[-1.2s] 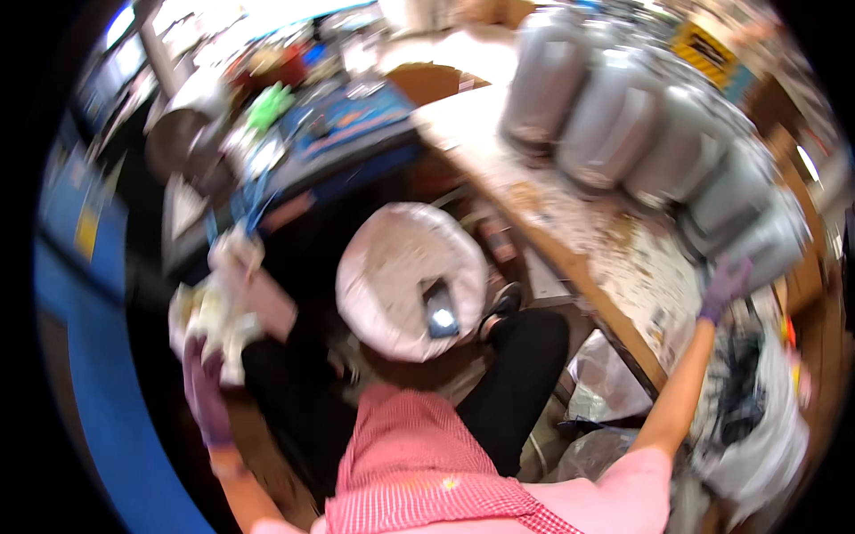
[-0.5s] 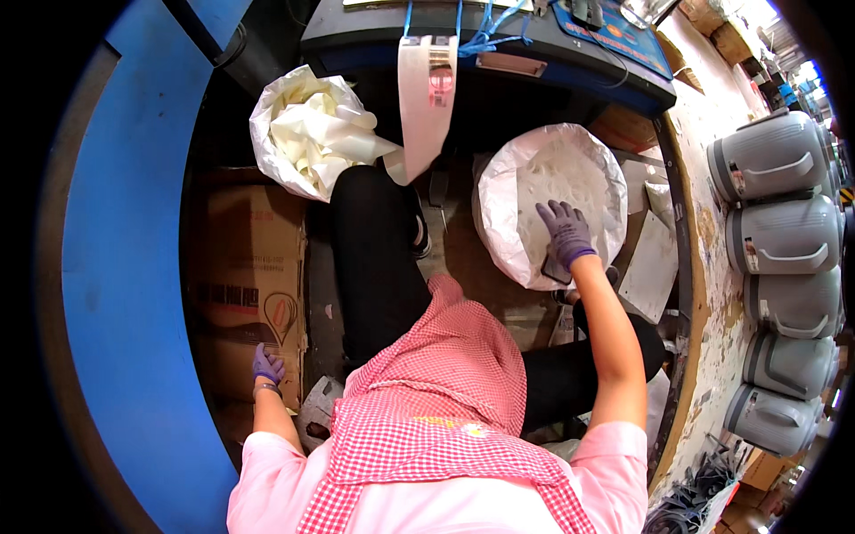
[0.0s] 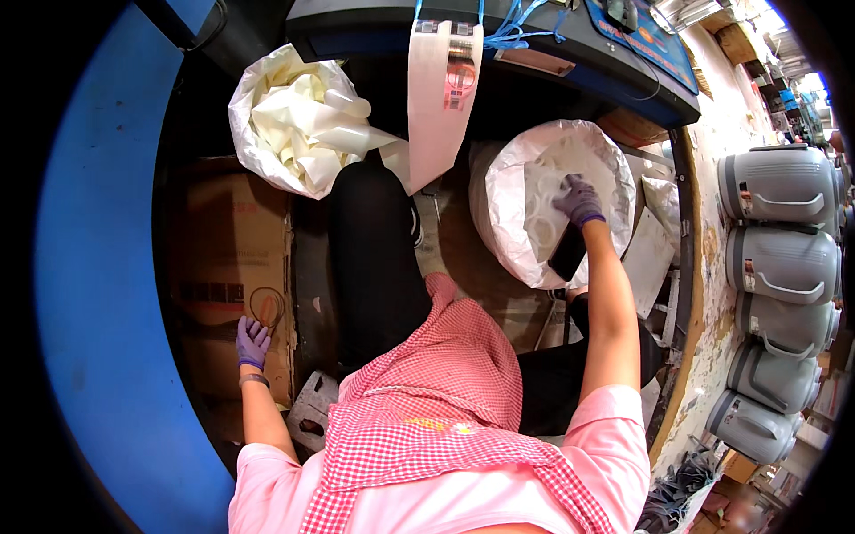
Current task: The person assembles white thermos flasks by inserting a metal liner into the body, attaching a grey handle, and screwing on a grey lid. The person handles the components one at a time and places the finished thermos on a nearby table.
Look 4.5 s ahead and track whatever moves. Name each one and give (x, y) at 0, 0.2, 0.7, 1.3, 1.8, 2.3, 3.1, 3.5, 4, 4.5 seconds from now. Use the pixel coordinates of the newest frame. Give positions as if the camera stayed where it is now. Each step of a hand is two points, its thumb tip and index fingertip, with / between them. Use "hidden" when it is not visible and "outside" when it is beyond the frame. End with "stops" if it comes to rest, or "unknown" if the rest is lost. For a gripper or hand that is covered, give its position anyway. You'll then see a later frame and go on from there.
white thermos body with handle: hidden hidden hidden (190, 339) (227, 356) (256, 389) (254, 360) (254, 301) (458, 360) (610, 521)
left hand: (241, 316)/(251, 316) (239, 324)/(249, 323) (235, 329)/(247, 330) (219, 356)/(232, 358) (226, 335)/(237, 327) (258, 353)/(245, 338) (258, 334)/(246, 313) (259, 311)/(254, 310) (263, 297)/(305, 194) (544, 465)/(660, 375)
right hand: (555, 200)/(565, 181) (580, 170)/(598, 158) (571, 264)/(569, 248) (563, 272)/(563, 261) (513, 327)/(523, 326) (483, 300)/(491, 298) (547, 238)/(537, 224) (512, 278)/(509, 244) (535, 370)/(557, 347) (588, 467)/(618, 448)

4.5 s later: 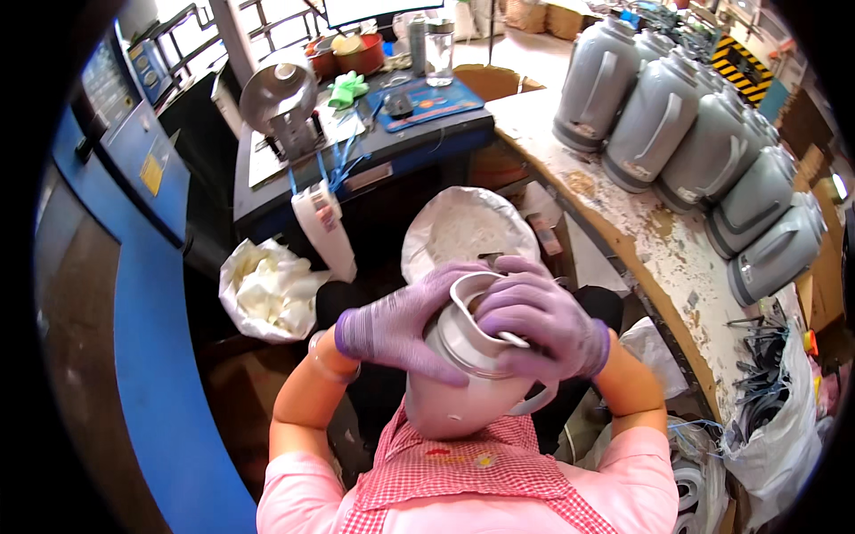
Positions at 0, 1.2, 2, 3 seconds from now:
white thermos body with handle: (468, 360) (360, 290) (403, 293) (364, 260)
left hand: (462, 387)/(493, 271) (388, 329)/(347, 279) (449, 319)/(420, 272) (395, 334)/(341, 298)
right hand: (495, 368)/(487, 331) (471, 232)/(477, 229) (440, 316)/(426, 310) (412, 240)/(399, 214)

